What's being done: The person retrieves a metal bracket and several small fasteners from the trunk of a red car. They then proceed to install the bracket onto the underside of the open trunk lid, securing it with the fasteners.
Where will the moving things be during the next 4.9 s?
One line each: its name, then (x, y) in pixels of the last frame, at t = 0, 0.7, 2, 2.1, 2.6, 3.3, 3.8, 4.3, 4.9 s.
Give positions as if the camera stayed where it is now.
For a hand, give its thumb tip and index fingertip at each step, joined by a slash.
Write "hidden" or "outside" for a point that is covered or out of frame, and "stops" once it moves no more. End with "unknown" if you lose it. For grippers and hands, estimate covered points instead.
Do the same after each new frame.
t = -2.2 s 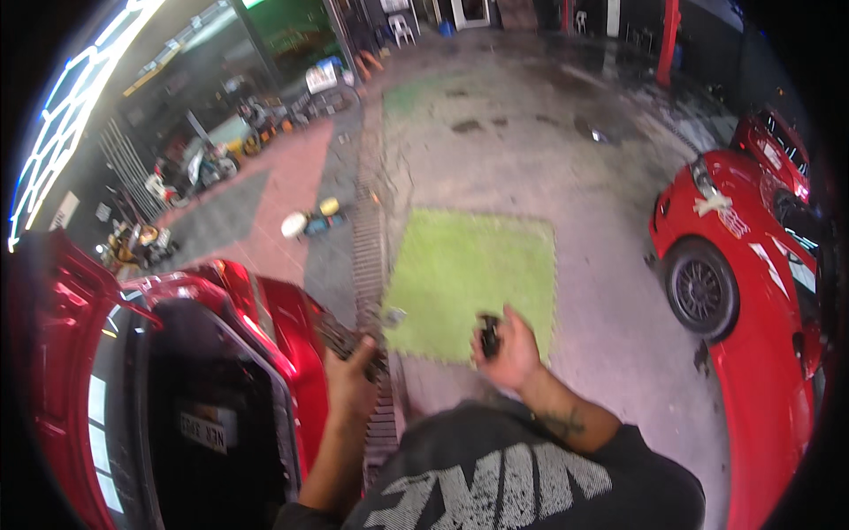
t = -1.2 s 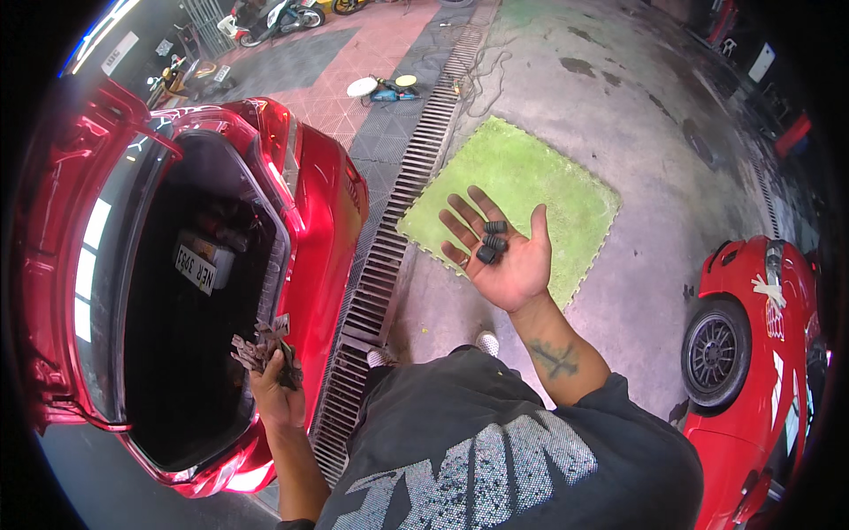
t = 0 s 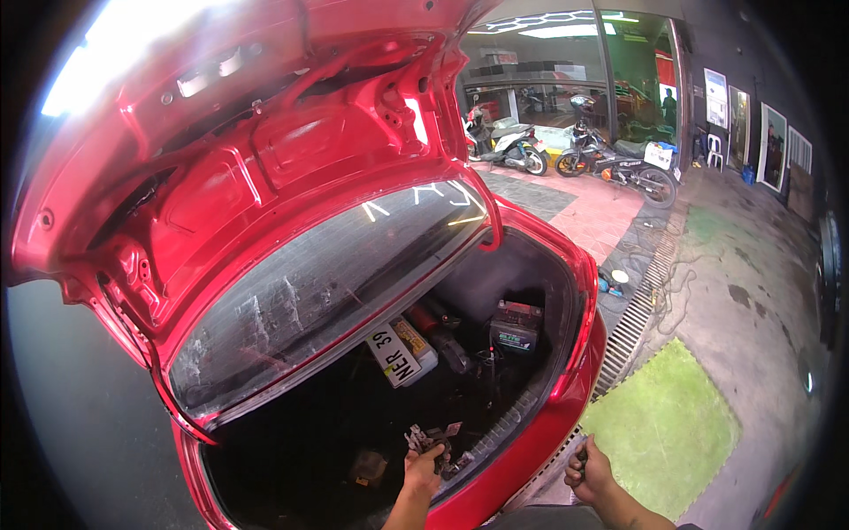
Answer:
black ribbed rubber stopper: (582, 454) (592, 463) hidden hidden hidden hidden (560, 421) (573, 401) (570, 358)
pair of black rubber stoppers: hidden hidden hidden hidden hidden hidden (486, 474) (430, 459) (459, 485)
left hand: (443, 447)/(432, 436) (431, 445)/(419, 436) (513, 390)/(543, 373) (522, 380)/(551, 366) (566, 351)/(590, 348) (532, 400)/(556, 401) (476, 456)/(485, 460) (418, 446)/(426, 448) (447, 471)/(454, 472)
right hand: (593, 435)/(581, 452) (596, 445)/(587, 454) (542, 388)/(538, 383) (551, 388)/(548, 380) (581, 373)/(583, 358) (553, 409)/(551, 399) (565, 414)/(555, 413) (568, 392)/(573, 398) (565, 349)/(557, 346)

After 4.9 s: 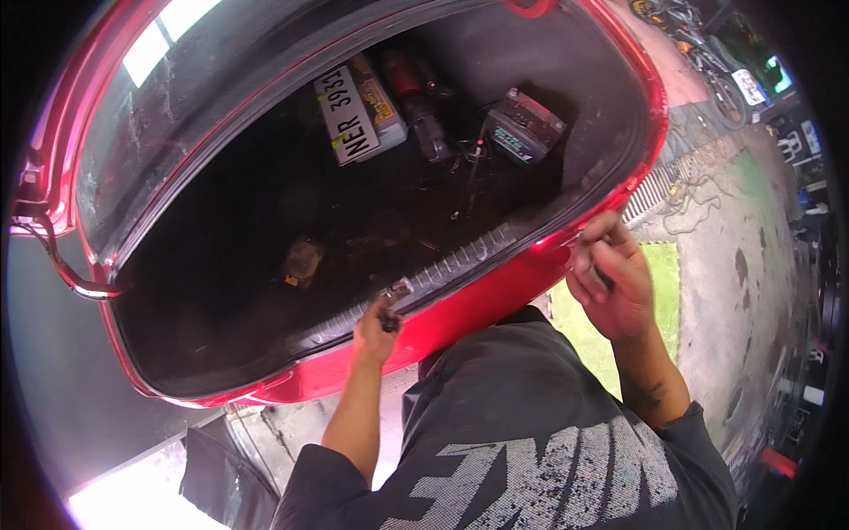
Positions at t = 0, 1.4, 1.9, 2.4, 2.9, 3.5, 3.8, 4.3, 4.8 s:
black ribbed rubber stopper: (600, 272) hidden (729, 513) hidden hidden hidden hidden hidden hidden
pair of black rubber stoppers: (389, 321) (431, 280) (525, 341) (509, 376) (509, 365) (538, 336) (527, 340) (539, 358) (506, 397)
left hand: (378, 298)/(386, 300) (439, 255)/(446, 261) (536, 317)/(542, 326) (528, 351)/(531, 358) (523, 340)/(529, 346) (550, 313)/(554, 323) (542, 317)/(542, 328) (554, 334)/(548, 348) (515, 367)/(513, 388)

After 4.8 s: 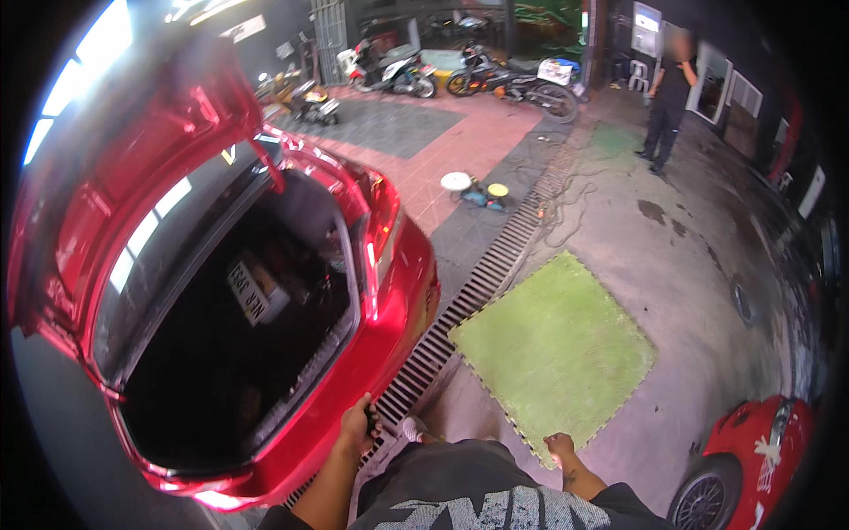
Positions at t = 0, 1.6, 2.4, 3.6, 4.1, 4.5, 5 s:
three-diamond metal emblem: hidden hidden hidden (424, 287) (450, 330) (404, 371) (403, 398)
pair of black rubber stoppers: (371, 420) (284, 406) hidden hidden hidden hidden hidden
left hand: (364, 395)/(371, 411) (280, 394)/(287, 396) (301, 373)/(299, 375) (437, 297)/(435, 305) (452, 345)/(451, 356) (403, 385)/(405, 394) (279, 387)/(281, 390)
right hand: (544, 438)/(548, 442) (475, 478)/(483, 479) (489, 491)/(496, 492) (484, 282)/(481, 273) (465, 327)/(465, 336) (413, 367)/(410, 375) (410, 393)/(411, 402)

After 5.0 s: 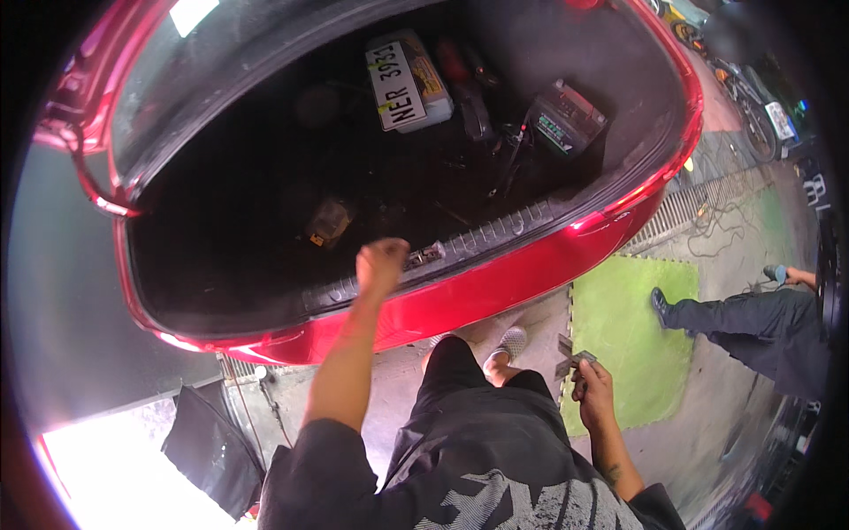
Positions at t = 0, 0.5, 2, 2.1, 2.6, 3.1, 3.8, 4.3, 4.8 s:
metal lettering bracket: hidden hidden (617, 311) (622, 312) (614, 288) (612, 304) (514, 271) (457, 256) (367, 232)
three-diamond metal emblem: (572, 359) (528, 412) (620, 354) (620, 357) (576, 388) (550, 398) (524, 406) (520, 378) (481, 376)
left hand: (407, 244)/(404, 245) (392, 237)/(382, 232) (576, 344)/(569, 329) (578, 339)/(572, 328) (582, 316)/(569, 308) (576, 335)/(556, 319) (492, 293)/(472, 296) (448, 283)/(442, 286) (375, 247)/(374, 256)
right hand: (585, 363)/(576, 368) (541, 418)/(529, 422) (638, 322)/(634, 311) (639, 323)/(637, 314) (588, 353)/(588, 343) (622, 355)/(634, 349) (526, 385)/(523, 384) (509, 380)/(531, 361) (489, 381)/(495, 380)

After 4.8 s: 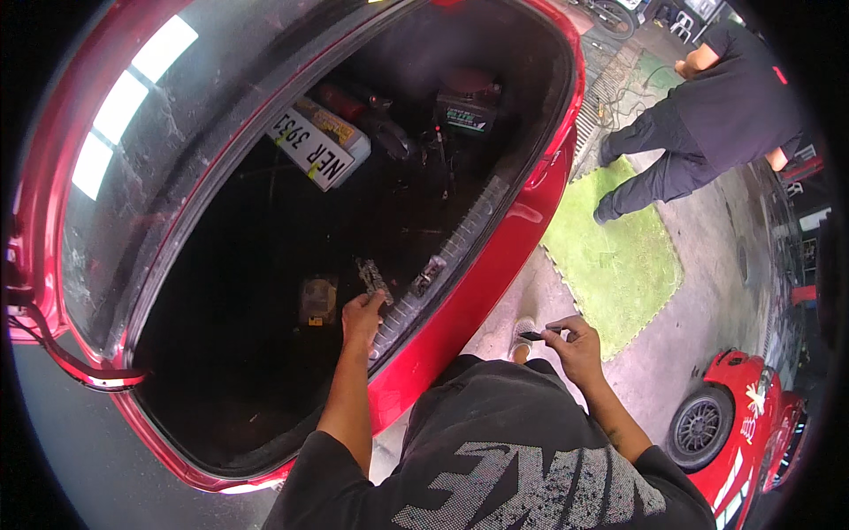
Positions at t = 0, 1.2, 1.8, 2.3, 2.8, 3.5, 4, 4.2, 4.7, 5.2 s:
metal lettering bracket: (373, 281) (372, 242) (372, 242) hidden hidden hidden hidden hidden hidden hidden
black ribbed rubber stopper: hidden hidden (465, 201) (491, 215) (474, 250) (629, 8) hidden hidden hidden hidden
pair of black rubber stoppers: hidden (384, 377) (420, 301) (423, 278) (452, 263) (329, 298) (126, 221) (142, 223) stops
left hand: (383, 292)/(384, 301) (354, 362)/(368, 371) (399, 271)/(414, 272) (368, 255)/(416, 228) (472, 265)/(459, 248) (342, 264)/(347, 266) (126, 199)/(125, 209) (140, 207)/(139, 213) (147, 212)/(140, 215) (148, 210)/(134, 213)
right hand: (547, 334)/(550, 331) (415, 253)/(419, 251) (469, 218)/(447, 170) (504, 216)/(480, 186) (489, 258)/(483, 236) outside unknown

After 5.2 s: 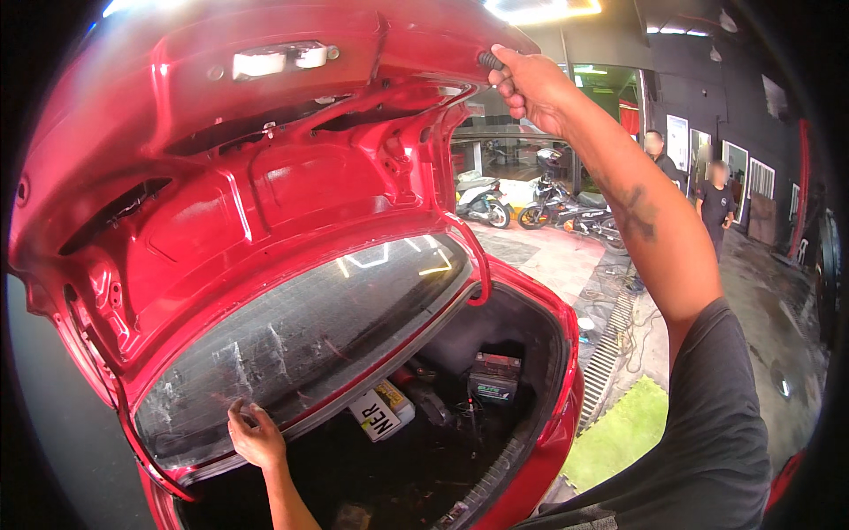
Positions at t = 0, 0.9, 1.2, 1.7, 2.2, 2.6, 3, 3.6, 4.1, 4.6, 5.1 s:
right hand: (494, 45)/(493, 81) (494, 70)/(496, 55) (487, 58)/(498, 59) (492, 53)/(506, 68) (493, 61)/(510, 57) (495, 48)/(494, 86) (494, 73)/(507, 55) (495, 68)/(507, 62) (491, 58)/(496, 58) (492, 72)/(491, 55) (503, 69)/(501, 51)

